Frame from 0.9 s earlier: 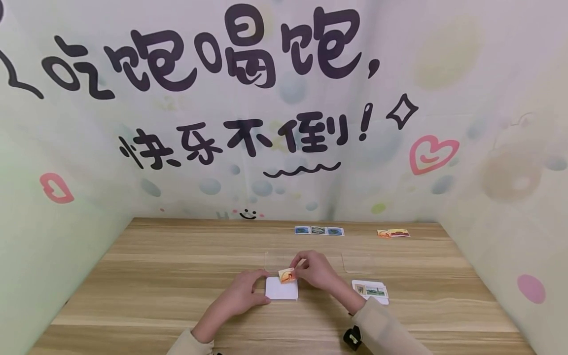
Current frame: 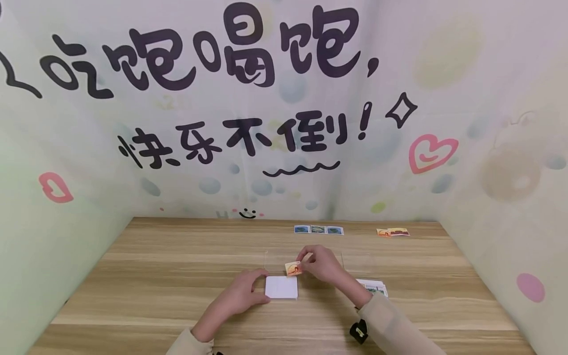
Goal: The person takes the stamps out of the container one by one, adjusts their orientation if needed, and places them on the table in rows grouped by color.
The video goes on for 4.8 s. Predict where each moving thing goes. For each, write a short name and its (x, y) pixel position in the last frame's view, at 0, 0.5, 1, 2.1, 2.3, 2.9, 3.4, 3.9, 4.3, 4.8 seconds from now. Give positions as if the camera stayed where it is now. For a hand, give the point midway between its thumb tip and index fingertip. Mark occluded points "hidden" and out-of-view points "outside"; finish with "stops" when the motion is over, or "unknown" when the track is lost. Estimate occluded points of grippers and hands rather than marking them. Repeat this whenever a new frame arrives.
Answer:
orange and yellow stamp: (294, 268) (297, 267) (300, 266) (307, 263) (309, 261) (316, 256) (320, 254) (325, 252) (328, 251) (332, 249)
right hand: (297, 264) (301, 263) (304, 262) (312, 259) (314, 258) (321, 254) (325, 253) (330, 250) (333, 248) (337, 247)

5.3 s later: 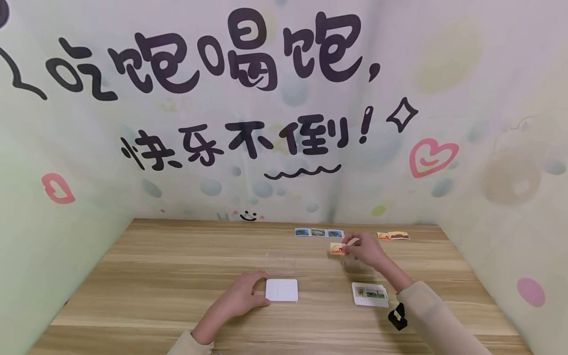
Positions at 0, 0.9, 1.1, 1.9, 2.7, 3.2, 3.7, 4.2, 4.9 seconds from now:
orange and yellow stamp: (338, 249) (345, 247) (346, 246) (352, 245) (356, 243) (359, 241) (362, 240) (366, 239) (370, 238)
right hand: (343, 247) (349, 245) (351, 244) (357, 242) (361, 241) (363, 239) (367, 238) (370, 237) (374, 235)

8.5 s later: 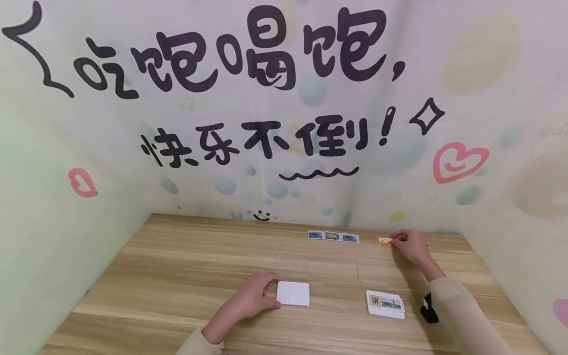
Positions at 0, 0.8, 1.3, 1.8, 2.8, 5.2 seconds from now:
left hand: (281, 292) (280, 293) (283, 289) (301, 287) (336, 291) (373, 305)
right hand: (392, 239) (393, 241) (397, 245) (400, 250) (398, 262) (400, 299)

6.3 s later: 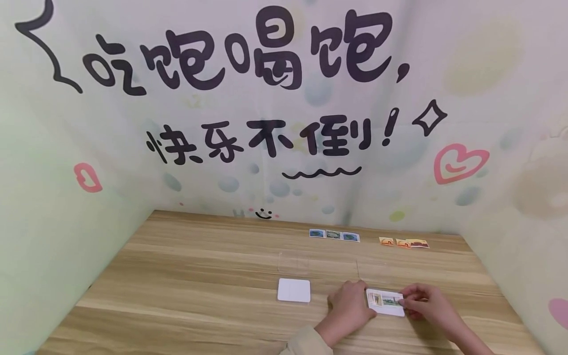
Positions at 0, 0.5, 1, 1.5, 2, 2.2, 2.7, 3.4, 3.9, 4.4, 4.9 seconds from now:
green and white landscape stamp: (392, 301) (392, 299) (393, 294) (390, 292) (390, 291) (391, 289) (391, 286) (389, 282) (389, 279) (387, 278) (383, 274)
left hand: (372, 303) (372, 303) (372, 303) (372, 303) (372, 303) (372, 303) (372, 303) (371, 304) (368, 313) (375, 329) (376, 337)
right hand: (399, 297) (399, 295) (402, 291) (401, 289) (399, 288) (399, 287) (400, 284) (398, 279) (398, 277) (397, 275) (393, 271)

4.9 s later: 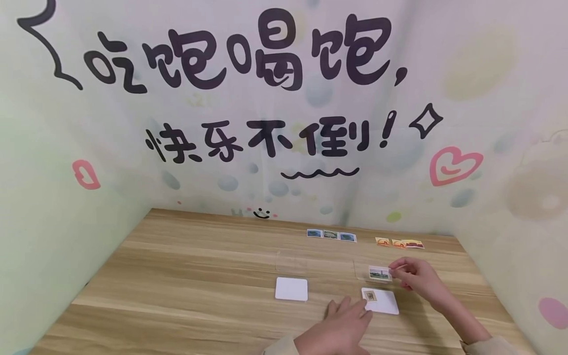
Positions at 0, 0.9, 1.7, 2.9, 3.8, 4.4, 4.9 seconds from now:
green and white landscape stamp: (379, 273) (368, 264) (357, 258) (340, 244) (331, 236) (325, 234) (319, 232)
right hand: (389, 270) (378, 262) (366, 255) (348, 242) (339, 236) (333, 232) (326, 232)

